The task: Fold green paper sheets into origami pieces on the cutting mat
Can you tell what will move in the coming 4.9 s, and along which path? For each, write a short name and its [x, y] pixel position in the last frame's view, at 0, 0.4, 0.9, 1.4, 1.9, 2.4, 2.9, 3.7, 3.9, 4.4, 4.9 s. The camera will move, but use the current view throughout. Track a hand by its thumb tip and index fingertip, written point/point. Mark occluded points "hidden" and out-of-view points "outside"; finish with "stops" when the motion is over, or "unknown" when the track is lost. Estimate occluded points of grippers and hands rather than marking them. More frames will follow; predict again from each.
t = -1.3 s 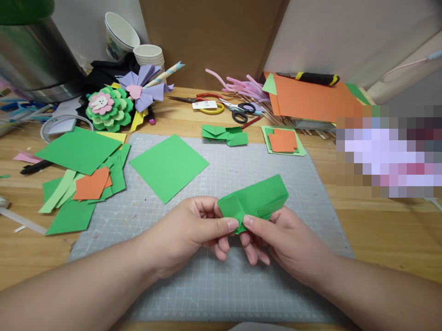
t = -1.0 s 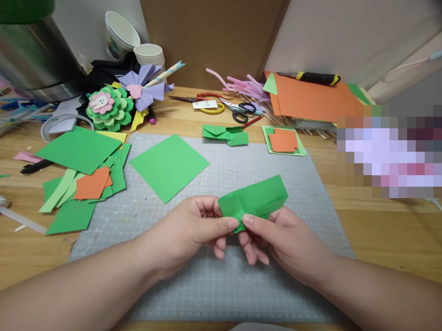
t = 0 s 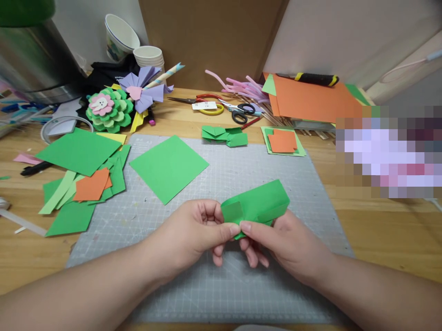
green folded origami heart: [254, 206] [256, 211] [259, 211] [258, 210] [260, 217] [262, 212] [259, 209] [259, 230] [257, 231] [258, 228] [258, 218]
left hand: [251, 230]/[235, 236] [249, 229]/[233, 235] [244, 214]/[227, 211] [243, 212]/[227, 212] [247, 226]/[234, 237] [221, 195]/[210, 212] [249, 228]/[243, 242] [230, 260]/[235, 258] [226, 265]/[233, 264] [222, 252]/[215, 250] [218, 222]/[209, 227]
right hand: [235, 224]/[243, 245] [236, 235]/[243, 243] [237, 233]/[246, 247] [236, 230]/[243, 247] [240, 236]/[247, 249] [241, 231]/[251, 246] [237, 226]/[246, 250] [239, 249]/[251, 266] [242, 254]/[257, 270] [247, 254]/[256, 265] [249, 240]/[265, 260]

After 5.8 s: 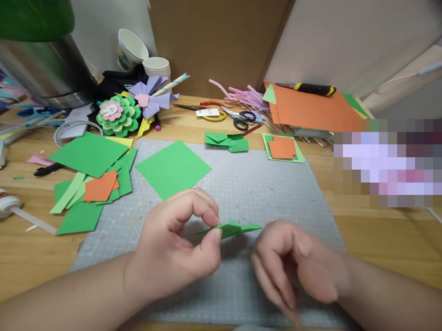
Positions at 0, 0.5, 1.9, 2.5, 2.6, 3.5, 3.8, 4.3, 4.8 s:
green folded origami heart: [231, 230] [234, 232] [248, 235] [248, 237] [247, 237] [254, 234] [227, 213] [227, 225] [237, 249]
left hand: [219, 230]/[216, 232] [222, 213]/[209, 217] [243, 250]/[253, 259] [238, 252]/[249, 267] [235, 252]/[247, 266] [237, 228]/[229, 200] [240, 220]/[231, 216] [218, 195]/[218, 200] [234, 230]/[232, 238]
right hand: [300, 275]/[293, 299] [244, 238]/[248, 241] [264, 245]/[261, 259] [263, 248]/[259, 266] [263, 247]/[257, 265] [283, 244]/[277, 282] [265, 243]/[262, 218] [248, 219]/[265, 246] [242, 239]/[254, 254]

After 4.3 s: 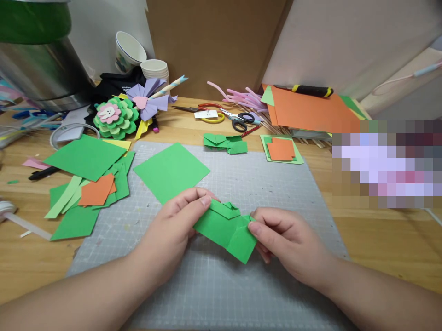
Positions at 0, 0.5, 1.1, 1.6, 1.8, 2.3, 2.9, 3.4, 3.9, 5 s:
green folded origami heart: [227, 230] [236, 254] [238, 260] [242, 265] [237, 257] [239, 271] [241, 281] [244, 269] [248, 254] [240, 246]
left hand: [217, 199]/[217, 204] [233, 235]/[231, 243] [229, 242]/[228, 248] [229, 250]/[235, 256] [230, 231]/[243, 242] [248, 259]/[237, 255] [253, 255]/[235, 251] [247, 254]/[237, 246] [246, 256]/[243, 229] [241, 240]/[231, 240]
right hand: [248, 223]/[265, 250] [242, 244]/[254, 259] [244, 248]/[255, 267] [243, 250]/[255, 269] [246, 244]/[258, 265] [249, 257]/[263, 279] [244, 255]/[260, 277] [245, 248]/[255, 269] [247, 230]/[259, 248] [241, 231]/[239, 236]

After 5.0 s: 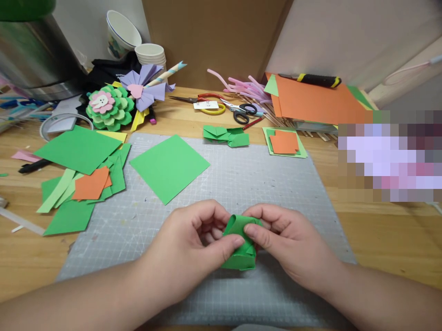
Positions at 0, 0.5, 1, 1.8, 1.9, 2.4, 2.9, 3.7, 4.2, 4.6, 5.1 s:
green folded origami heart: [241, 243] [241, 242] [244, 237] [238, 225] [240, 228] [236, 229] [237, 231] [237, 231] [239, 235] [244, 243] [254, 229]
left hand: [242, 237]/[232, 236] [238, 230]/[224, 235] [241, 228]/[221, 233] [234, 211]/[218, 214] [238, 218]/[224, 211] [237, 226]/[227, 228] [236, 224]/[226, 228] [236, 228]/[225, 233] [238, 234]/[226, 237] [243, 243]/[234, 229] [252, 234]/[238, 244]
right hand: [242, 227]/[239, 232] [238, 241]/[230, 216] [241, 226]/[234, 213] [239, 227]/[239, 229] [237, 226]/[242, 234] [238, 231]/[234, 242] [235, 231]/[233, 244] [234, 236]/[232, 242] [231, 248]/[234, 244] [236, 263]/[257, 289] [239, 244]/[256, 278]

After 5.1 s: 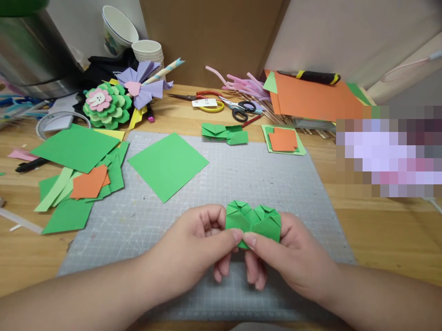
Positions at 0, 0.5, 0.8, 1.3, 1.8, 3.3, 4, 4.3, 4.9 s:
green folded origami heart: [252, 225] [251, 224] [252, 220] [254, 232] [250, 238] [252, 265] [251, 283] [251, 301] [239, 226]
left hand: [250, 230]/[236, 241] [250, 233]/[226, 246] [242, 221]/[224, 235] [242, 230]/[218, 252] [246, 230]/[227, 243] [244, 240]/[225, 263] [240, 259]/[222, 273] [244, 271]/[223, 284] [224, 211]/[221, 226]
right hand: [237, 240]/[254, 273] [239, 239]/[249, 265] [242, 231]/[255, 265] [243, 243]/[256, 279] [239, 259]/[259, 287] [241, 243]/[261, 263] [244, 262]/[256, 270] [243, 269]/[261, 278] [245, 218]/[246, 226]

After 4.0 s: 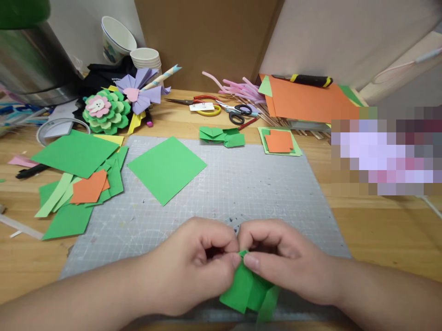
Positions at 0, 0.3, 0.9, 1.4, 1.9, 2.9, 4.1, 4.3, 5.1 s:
green folded origami heart: [249, 283] [249, 300] [237, 227] [219, 184] [207, 147] [212, 129] stops
green square paper sheet: [167, 168] [167, 168] [167, 168] [167, 168] [167, 168] [188, 199] [236, 230] [232, 237] [229, 233]
left hand: [238, 259]/[220, 273] [242, 271]/[222, 284] [221, 213]/[220, 228] [208, 193]/[204, 193] [203, 151]/[189, 145] [178, 180]/[165, 169] [212, 202]/[201, 204] [217, 208]/[203, 211] [210, 205]/[197, 214]
right hand: [242, 262]/[254, 270] [241, 269]/[258, 278] [243, 220]/[244, 227] [243, 203]/[233, 218] [239, 221]/[233, 225] [247, 219]/[243, 209] [243, 229]/[222, 220] [232, 239]/[219, 231] [225, 229]/[219, 245]

